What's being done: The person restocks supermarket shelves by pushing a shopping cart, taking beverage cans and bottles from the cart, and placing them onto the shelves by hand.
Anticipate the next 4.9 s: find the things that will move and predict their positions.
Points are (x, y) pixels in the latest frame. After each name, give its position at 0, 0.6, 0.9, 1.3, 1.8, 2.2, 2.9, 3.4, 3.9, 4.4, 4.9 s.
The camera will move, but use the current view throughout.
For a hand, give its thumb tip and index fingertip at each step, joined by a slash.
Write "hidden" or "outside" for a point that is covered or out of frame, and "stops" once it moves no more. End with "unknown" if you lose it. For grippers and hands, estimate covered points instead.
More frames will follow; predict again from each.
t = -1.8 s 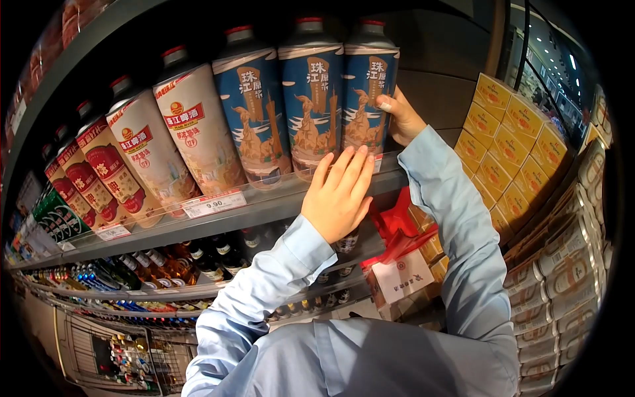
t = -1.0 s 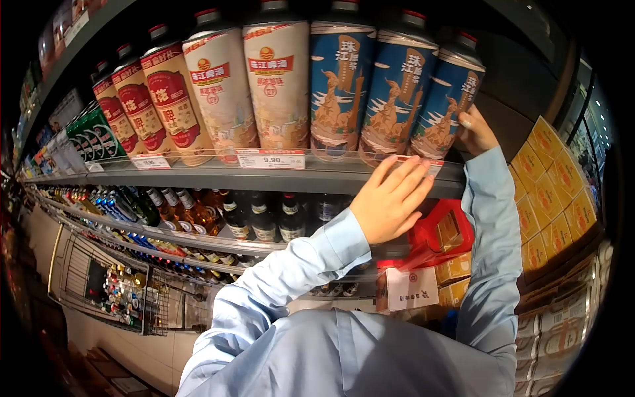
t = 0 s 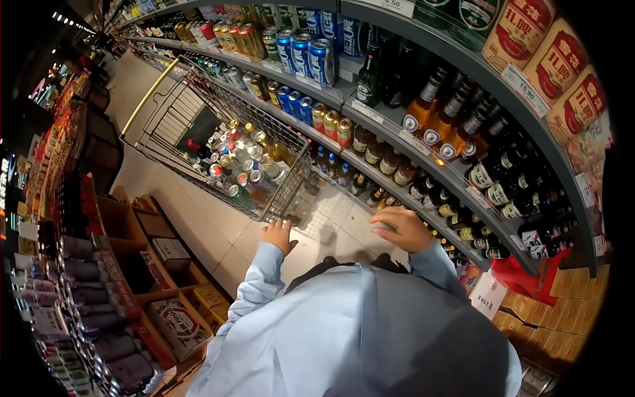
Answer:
white wine bottle with pale label: (277, 151) (277, 151) (277, 151) (269, 153) (268, 156) (243, 151) (245, 150) (254, 159) (294, 188) (308, 199) (265, 181)
left hand: (295, 242)/(287, 220) (273, 223)/(268, 209) (274, 210)/(271, 201) (248, 194)/(247, 182) (232, 182)/(237, 165) (237, 172)/(243, 140) (214, 153)/(234, 159) (224, 165)/(239, 165) (243, 187)/(276, 203) (260, 212)/(291, 209) (223, 202)/(254, 190)
right hand: (376, 230)/(376, 221) (295, 171)/(294, 165) (277, 157)/(279, 145) (263, 149)/(269, 141) (263, 150)/(268, 146) (223, 139)/(230, 133) (265, 98)/(266, 100) (281, 113)/(282, 115) (342, 146)/(341, 145) (344, 147)/(343, 147) (276, 119)/(278, 120)

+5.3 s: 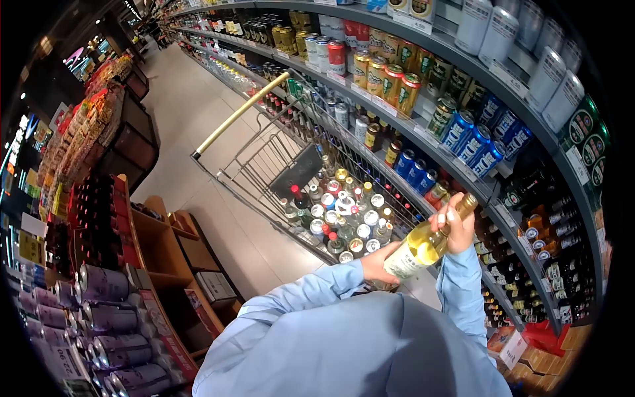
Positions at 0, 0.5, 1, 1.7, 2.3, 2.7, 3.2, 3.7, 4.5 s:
white wine bottle with pale label: (422, 246) (410, 235) (411, 227) (409, 220) (401, 219) (402, 218) (394, 222) stops
left hand: (398, 283)/(411, 245) (387, 269)/(406, 236) (402, 251)/(399, 219) (410, 240)/(402, 224) (399, 238)/(394, 221) (375, 221)/(377, 208) (301, 244)/(302, 238) (310, 253)/(302, 244) (303, 244)/(292, 236)
right hand: (450, 206)/(451, 208) (433, 198)/(437, 207) (415, 205)/(419, 212) (406, 212)/(410, 215) (395, 212)/(399, 212) (399, 224)/(410, 209) (398, 276)/(410, 268) (398, 282)/(410, 265) (386, 275)/(403, 257)

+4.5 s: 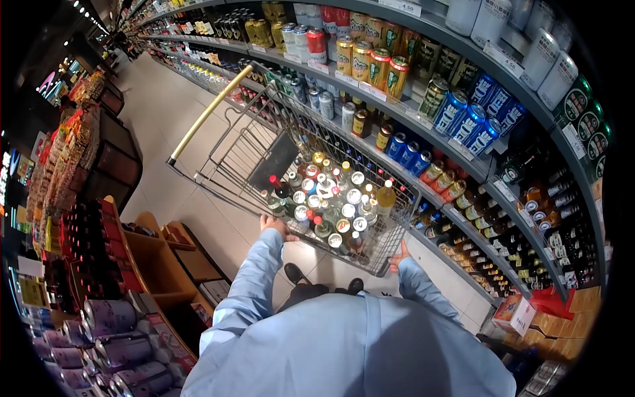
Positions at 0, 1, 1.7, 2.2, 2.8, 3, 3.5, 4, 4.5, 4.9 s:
wire shopping cart with yellow handle: (308, 184) (274, 169) (259, 159) (242, 148) (225, 133) (218, 130) (208, 121) (203, 109) stops
left hand: (299, 242)/(287, 235) (259, 215)/(252, 211) (239, 202)/(234, 197) (217, 178)/(213, 175) (196, 155)/(193, 155) (189, 148)/(189, 148) (179, 133)/(179, 133) (173, 120)/(171, 121) (170, 115)/(169, 116) (167, 114)/(166, 114)
right hand: (388, 261)/(403, 240) (360, 219)/(365, 216) (346, 210)/(340, 208) (320, 191)/(310, 191) (283, 162)/(276, 164) (272, 152)/(268, 156) (251, 135)/(250, 141) (240, 128)/(239, 134) (228, 121)/(229, 128) (223, 125)/(225, 133)

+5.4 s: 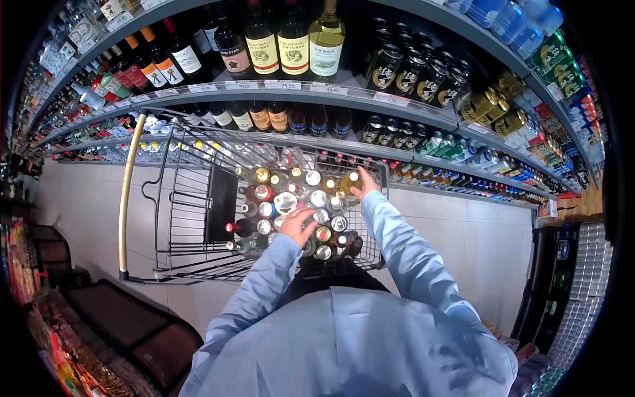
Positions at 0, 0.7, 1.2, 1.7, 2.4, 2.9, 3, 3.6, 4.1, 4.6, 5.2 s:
white wine bottle with pale label: (351, 183) (340, 195) (371, 191) (369, 177) (376, 70) (366, 65) (364, 63) (358, 56) (357, 52) (357, 50) (362, 54)
left hand: (315, 223)/(313, 211) (347, 195)/(346, 176) (362, 227)/(371, 193) (361, 222)/(382, 211) (375, 85)/(354, 49) (361, 83)/(339, 62) (359, 83)/(338, 63) (353, 80)/(337, 64) (354, 82)/(339, 66) (353, 85)/(339, 68) (298, 186)/(298, 183)
right hand: (351, 189)/(359, 166) (346, 185)/(349, 175) (395, 167)/(397, 156) (408, 105)/(404, 110) (397, 34)/(408, 33) (371, 23)/(378, 26) (368, 22)/(375, 24) (359, 12)/(362, 12) (358, 12)/(356, 12) (355, 11)/(358, 11) (367, 149)/(363, 143)

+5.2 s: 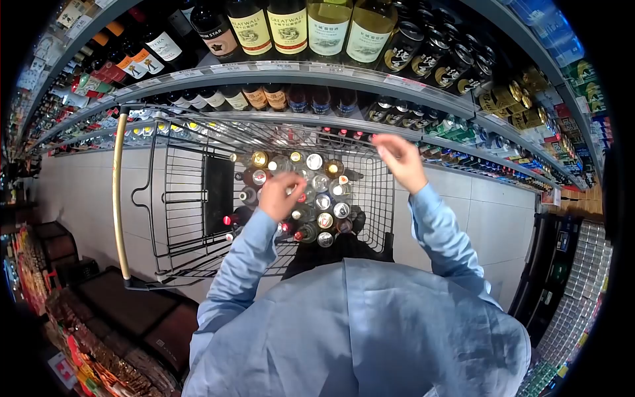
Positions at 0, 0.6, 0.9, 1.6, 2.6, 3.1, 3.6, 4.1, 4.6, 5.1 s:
wire shopping cart with yellow handle: (263, 197) (265, 195) (267, 196) (260, 189) (247, 189) (231, 190) (224, 189) (219, 191) (219, 188) (219, 185)
left hand: (301, 186)/(301, 183) (290, 276)/(288, 268) (289, 275)/(285, 270) (292, 274)/(281, 271) (273, 275)/(263, 272) (250, 272)/(241, 269) (240, 269)/(231, 267) (234, 268)/(226, 265) stops
right hand: (380, 149)/(376, 141) (384, 240)/(383, 230) (379, 266)/(376, 253) (382, 259)/(374, 256) (363, 258)/(356, 256) (342, 258)/(336, 255) (330, 255)/(324, 251) (322, 254)/(317, 250) stops

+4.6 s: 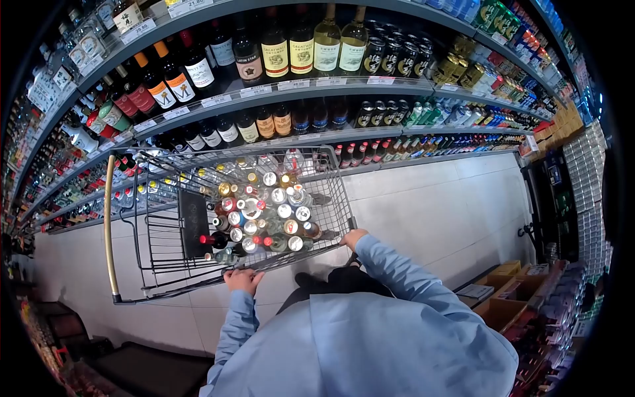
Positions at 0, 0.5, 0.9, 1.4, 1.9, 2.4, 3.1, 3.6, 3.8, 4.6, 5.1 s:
wire shopping cart with yellow handle: (233, 213) (233, 212) (230, 213) (228, 214) (223, 215) (210, 209) stops
yellow-label bottle with gold cap: (287, 182) (287, 182) (287, 182) (287, 182) (287, 182) (278, 184) (281, 176) (263, 152) (242, 146) outside outside
left hand: (263, 274)/(253, 276) (264, 275)/(255, 276) (265, 274)/(258, 275) (264, 275)/(254, 276) (251, 257)/(243, 252) (274, 195)/(266, 188) (277, 200)/(272, 190) (259, 190)/(244, 145) (234, 184)/(224, 140) outside outside
right hand: (347, 243)/(340, 243) (347, 243)/(339, 243) (349, 243)/(343, 245) (347, 243)/(341, 244) (299, 183)/(296, 179) (279, 188)/(273, 178) (281, 180)/(281, 172) (274, 146)/(272, 134) (251, 124)/(247, 110) outside outside

